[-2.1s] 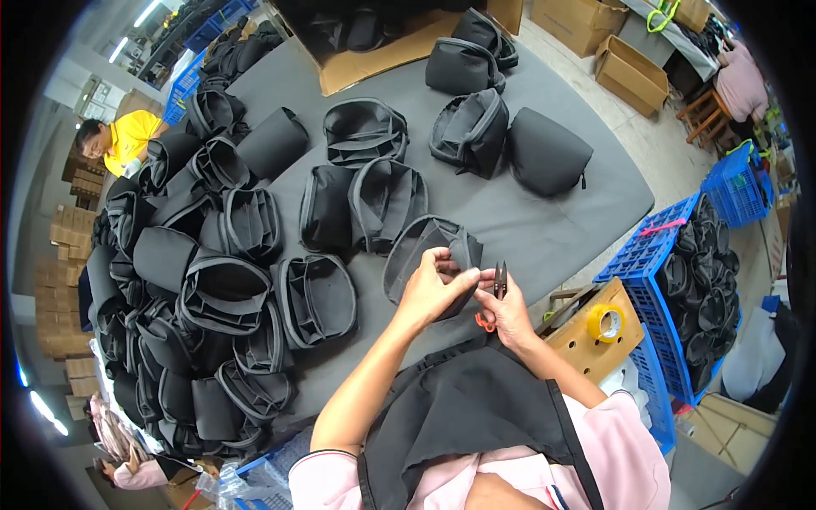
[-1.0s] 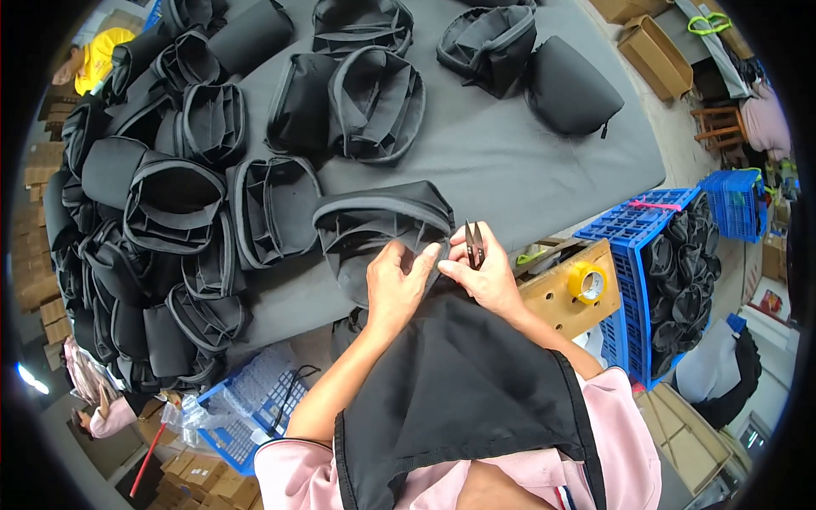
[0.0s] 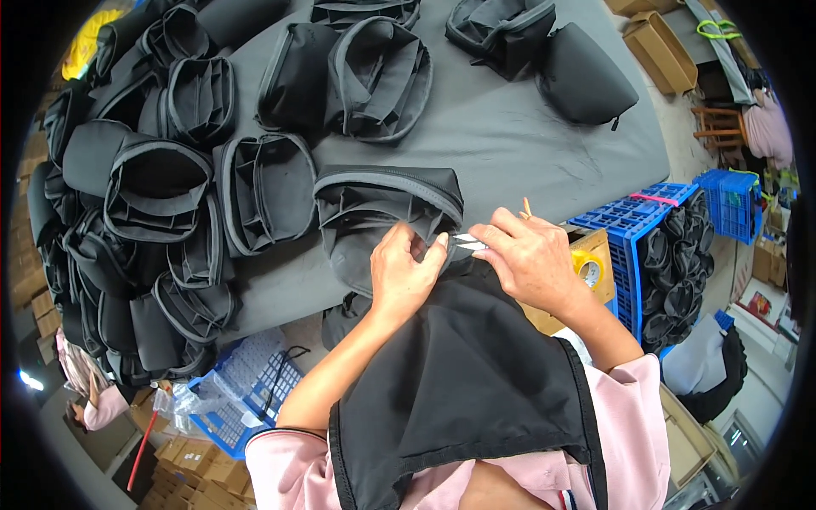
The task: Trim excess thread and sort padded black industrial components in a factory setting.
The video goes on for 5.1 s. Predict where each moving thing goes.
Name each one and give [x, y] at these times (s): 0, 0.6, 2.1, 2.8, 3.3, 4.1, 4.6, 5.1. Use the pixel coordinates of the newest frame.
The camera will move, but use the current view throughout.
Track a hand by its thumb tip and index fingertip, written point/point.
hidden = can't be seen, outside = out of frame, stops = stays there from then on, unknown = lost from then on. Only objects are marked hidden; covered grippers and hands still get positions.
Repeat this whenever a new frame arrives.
thread snips with orange cord: [476, 242] [478, 239] [483, 261] [452, 236] [480, 223] [483, 248] [474, 248] [481, 248]
left hand: [444, 239]/[416, 251] [444, 236]/[415, 248] [441, 228]/[436, 228] [406, 253]/[401, 237] [431, 257]/[436, 248] [442, 256]/[432, 263] [427, 250]/[419, 266] [426, 250]/[421, 263]
right hand: [483, 254]/[480, 233] [483, 247]/[482, 233] [480, 269]/[481, 252] [433, 247]/[434, 234] [459, 236]/[460, 211] [475, 251]/[472, 240] [469, 260]/[471, 240] [476, 254]/[479, 238]

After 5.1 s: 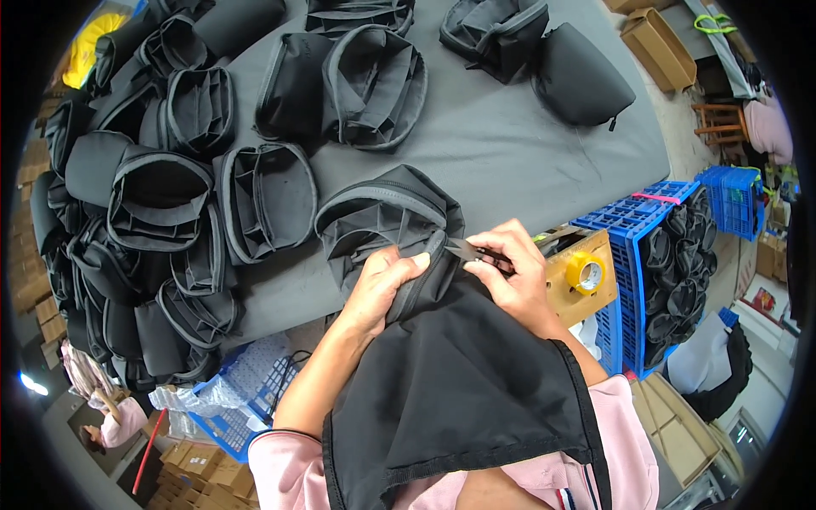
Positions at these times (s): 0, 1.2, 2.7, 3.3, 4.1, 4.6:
thread snips with orange cord: [477, 254] hidden [488, 184] [478, 183] [469, 200] [465, 197]
black padded zip pouch: [389, 236] [368, 218] [395, 190] [386, 198] [389, 203] [393, 203]
left hand: [422, 257]/[419, 269] [433, 203]/[403, 204] [444, 192]/[430, 183] [440, 188]/[418, 184] [443, 187]/[426, 185] [444, 188]/[427, 185]
right hand: [472, 260]/[475, 244] [459, 211]/[463, 200] [464, 193]/[469, 189] [456, 203]/[456, 199] [475, 209]/[476, 195] [476, 205]/[479, 195]

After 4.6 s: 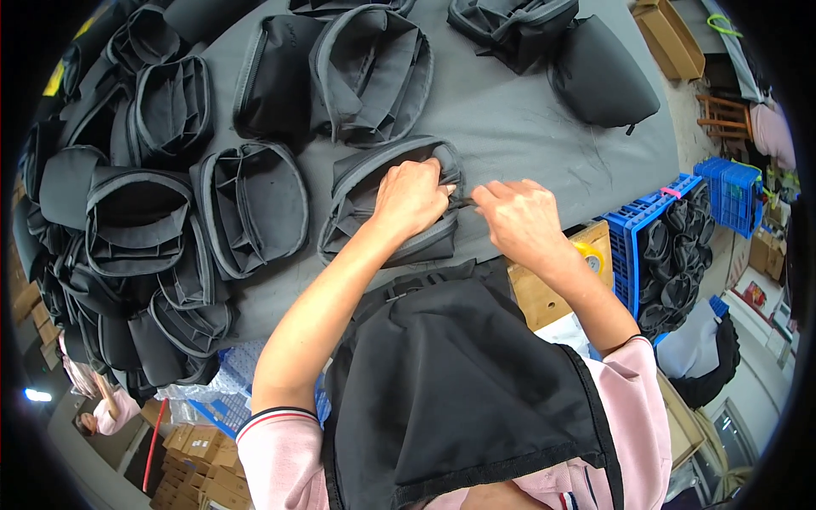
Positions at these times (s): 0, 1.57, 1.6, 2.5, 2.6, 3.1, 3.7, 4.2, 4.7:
thread snips with orange cord: [469, 201] [462, 177] [473, 178] [480, 232] [485, 235] [495, 260] [484, 267] [482, 259] [504, 273]
black padded zip pouch: [389, 204] [390, 216] [390, 215] [406, 258] [406, 260] [413, 264] [409, 259] [417, 258] [431, 260]
left hand: [446, 189]/[426, 184] [474, 228]/[449, 203] [475, 225]/[450, 200] [459, 261]/[451, 236] [459, 262]/[453, 234] [456, 236]/[455, 218] [445, 232]/[451, 211] [450, 230]/[458, 210] [442, 212]/[428, 234]
right hand: [481, 210]/[485, 200] [462, 176]/[466, 169] [463, 178]/[469, 170] [478, 242]/[479, 219] [480, 244]/[483, 224] [491, 268]/[494, 247] [488, 273]/[491, 256] [477, 269]/[482, 252] [492, 271]/[490, 263]

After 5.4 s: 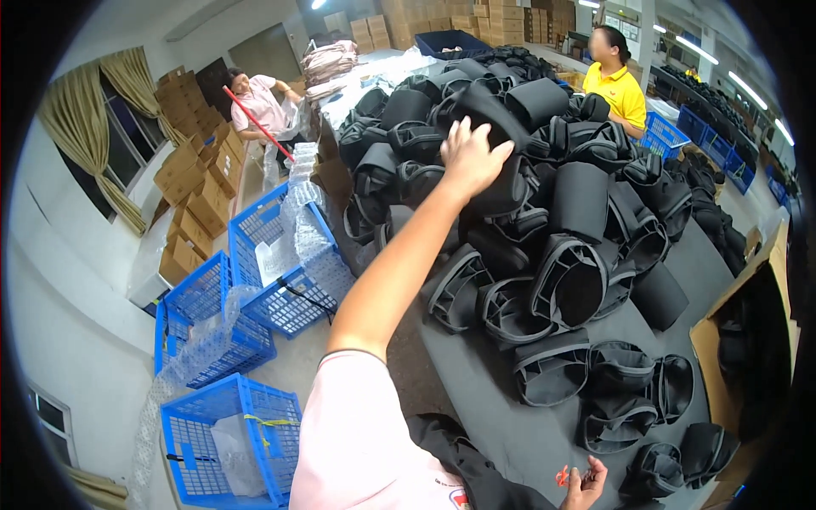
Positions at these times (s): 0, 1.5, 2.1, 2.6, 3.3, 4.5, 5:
thread snips with orange cord: [589, 478] [659, 436] [668, 456] [517, 509] [560, 505] stops
black padded zip pouch: [620, 423] [620, 423] [632, 443] [555, 463] [552, 448] stops
left hand: [516, 155]/[498, 136] outside [481, 456]/[504, 456] [575, 468]/[571, 454] [554, 485]/[547, 472] [568, 478]/[560, 474] [567, 479]/[552, 472]
right hand: [578, 471]/[590, 459] [646, 431]/[660, 420] [658, 450]/[659, 457] [518, 501]/[526, 506] [553, 488]/[553, 490] [556, 505]/[570, 501] [556, 506]/[567, 504]

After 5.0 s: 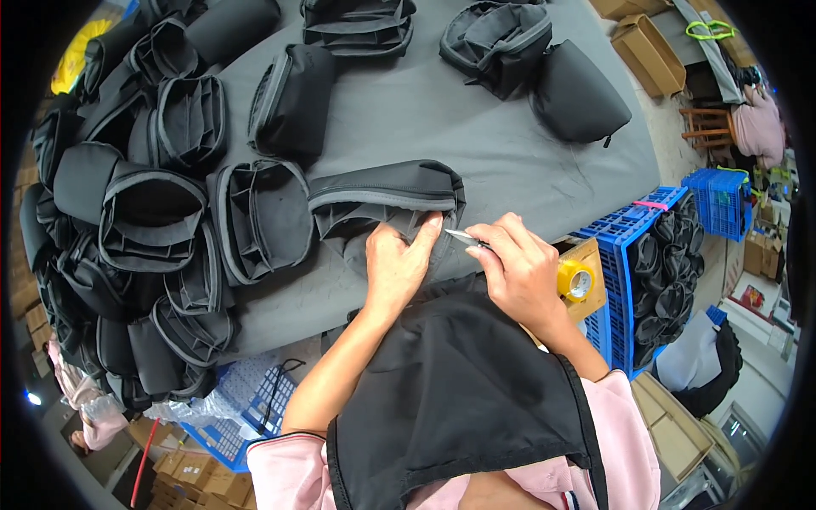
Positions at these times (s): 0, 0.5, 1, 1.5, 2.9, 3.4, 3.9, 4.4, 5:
thread snips with orange cord: [471, 238] [473, 264] [473, 270] [476, 261] [475, 235] [481, 277] [473, 282] [468, 256] [460, 275]
black padded zip pouch: [386, 217] [391, 212] [392, 217] [395, 212] [391, 255] [384, 242] [385, 242] [390, 257] [392, 255]
left hand: [436, 217]/[422, 229] [447, 215]/[407, 246] [448, 219]/[413, 247] [441, 231]/[412, 243] [451, 305]/[446, 298] [440, 288]/[437, 275] [441, 292]/[437, 280] [434, 289]/[415, 320] [435, 289]/[440, 304]
right hand: [478, 251]/[480, 235] [473, 272]/[477, 254] [475, 279]/[477, 263] [460, 275]/[461, 250] [454, 242]/[454, 245] [478, 284]/[477, 264] [473, 289]/[472, 271] [477, 274]/[474, 255] [463, 282]/[465, 266]

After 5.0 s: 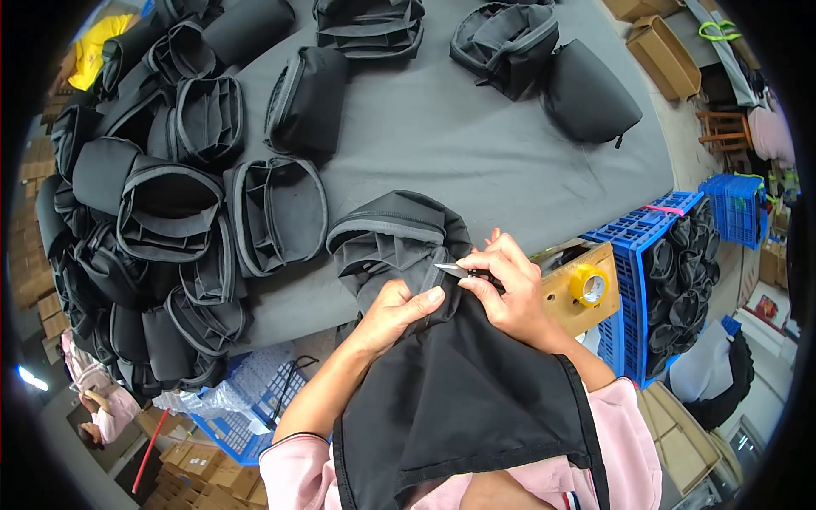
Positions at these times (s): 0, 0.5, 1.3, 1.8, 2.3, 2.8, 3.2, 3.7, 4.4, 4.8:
thread snips with orange cord: [463, 272] [476, 244] [456, 174] [484, 245] [486, 240] [474, 236] [498, 249] [484, 227] [491, 235] [486, 235]
black padded zip pouch: [399, 252] [385, 236] [407, 240] [407, 240] [406, 240] [406, 239] [405, 232] [401, 232] [399, 222] [399, 222]
left hand: [438, 285]/[444, 300] [363, 178]/[386, 179] [456, 212]/[438, 215] [449, 210]/[432, 216] [449, 210]/[432, 216] [452, 207]/[429, 220] [452, 206]/[425, 227] [453, 252]/[431, 235] [447, 224]/[429, 217] [450, 219]/[430, 213]
right hand: [467, 279]/[468, 263] [449, 247]/[468, 223] [440, 177]/[443, 163] [479, 249]/[483, 233] [482, 246]/[486, 234] [480, 245]/[483, 231] [478, 244]/[489, 230] [464, 238]/[469, 230] [468, 245]/[476, 234] [487, 243]/[493, 227]

